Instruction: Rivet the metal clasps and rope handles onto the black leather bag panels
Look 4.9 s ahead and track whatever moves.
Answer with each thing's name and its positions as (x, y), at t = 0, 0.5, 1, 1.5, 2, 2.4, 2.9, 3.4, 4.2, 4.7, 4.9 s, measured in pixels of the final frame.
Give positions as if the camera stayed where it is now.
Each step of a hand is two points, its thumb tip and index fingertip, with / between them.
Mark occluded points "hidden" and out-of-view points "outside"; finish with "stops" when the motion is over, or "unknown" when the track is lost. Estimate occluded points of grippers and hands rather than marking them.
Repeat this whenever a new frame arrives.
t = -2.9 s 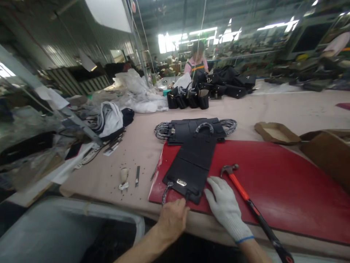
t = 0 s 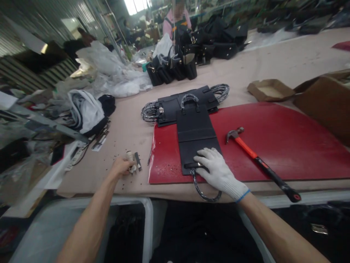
claw hammer with orange and black handle: (256, 158) (256, 158) (256, 158) (256, 158) (256, 158) (256, 158) (256, 158) (256, 158) (260, 178) (263, 190) (280, 171)
punch tool wrapped in white tape: (131, 159) (161, 157) (165, 166) (174, 163) (177, 166) (175, 166) (179, 161) (182, 160) (186, 159) stops
left hand: (136, 161)/(132, 164) (168, 160)/(165, 157) (173, 168)/(171, 164) (182, 166)/(180, 163) (183, 168)/(182, 165) (183, 167)/(181, 165) (185, 165)/(184, 161) (186, 165)/(188, 160) (188, 166)/(189, 162) stops

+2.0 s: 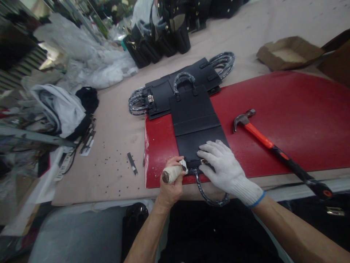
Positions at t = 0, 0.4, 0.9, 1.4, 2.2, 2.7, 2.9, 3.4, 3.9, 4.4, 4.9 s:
claw hammer with orange and black handle: (271, 146) (271, 146) (271, 146) (271, 146) (283, 175) (293, 197) outside (322, 210) (283, 154) (281, 152) (281, 152)
punch tool wrapped in white tape: (174, 172) (172, 171) (176, 165) (181, 165) (184, 168) (182, 171) (183, 169) (183, 168) (186, 169) (194, 192) (206, 161)
left hand: (183, 170)/(182, 166) (182, 169)/(180, 167) (185, 167)/(184, 162) (186, 166)/(188, 160) (189, 166)/(190, 162) (189, 166)/(188, 166) (189, 165)/(188, 165) (189, 165)/(190, 164) (189, 166)/(190, 163) (191, 174)/(191, 168) (207, 161)/(202, 155)

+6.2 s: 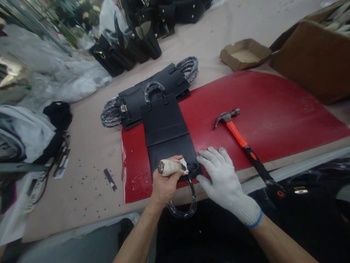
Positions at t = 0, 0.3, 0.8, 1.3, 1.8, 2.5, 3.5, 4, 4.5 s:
claw hammer with orange and black handle: (245, 146) (245, 146) (245, 146) (245, 146) (245, 146) (245, 146) (257, 143) (320, 188) (274, 161)
punch tool wrapped in white tape: (172, 167) (172, 167) (174, 166) (178, 167) (175, 162) (179, 162) (185, 161) (188, 159) (190, 161)
left hand: (182, 169)/(179, 162) (183, 170)/(180, 163) (185, 169)/(182, 163) (186, 168)/(185, 163) (184, 167)/(182, 161) (186, 167)/(187, 161) (189, 168)/(191, 163) (191, 168)/(193, 163) (191, 168)/(193, 167)
right hand: (200, 172)/(197, 160) (200, 173)/(199, 168) (201, 173)/(198, 168) (200, 173)/(198, 167) (218, 182)/(213, 178) (219, 186)/(213, 182) (258, 168)/(251, 153) (289, 210)/(277, 208) unknown

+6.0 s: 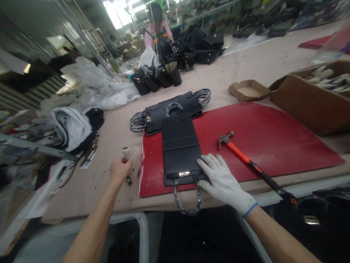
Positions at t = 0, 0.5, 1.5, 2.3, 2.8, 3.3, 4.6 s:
flat dark steel punch: (129, 180) (129, 180) (129, 180) (129, 180) (129, 180) (125, 176) (168, 175)
left hand: (132, 160)/(130, 164) (165, 173)/(167, 171) (166, 182)/(173, 183) (173, 189)/(180, 183) (161, 182)/(166, 176) (131, 175)/(126, 179) (173, 175)/(171, 173)
right hand: (202, 179)/(198, 162) (202, 175)/(196, 165) (201, 175)/(195, 182) (201, 187)/(192, 173) (198, 181)/(194, 166) (198, 181)/(193, 168) (198, 185)/(192, 169)

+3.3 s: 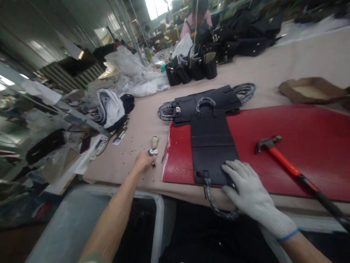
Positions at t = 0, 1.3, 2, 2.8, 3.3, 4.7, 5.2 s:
flat dark steel punch: (151, 160) (200, 167) (207, 171) (209, 172) (207, 175) (209, 173) (200, 174)
left hand: (155, 160)/(152, 162) (204, 169)/(201, 166) (209, 173)/(208, 170) (209, 174)/(212, 172) (208, 176)/(209, 174) (211, 175)/(213, 173) (202, 176)/(201, 173)

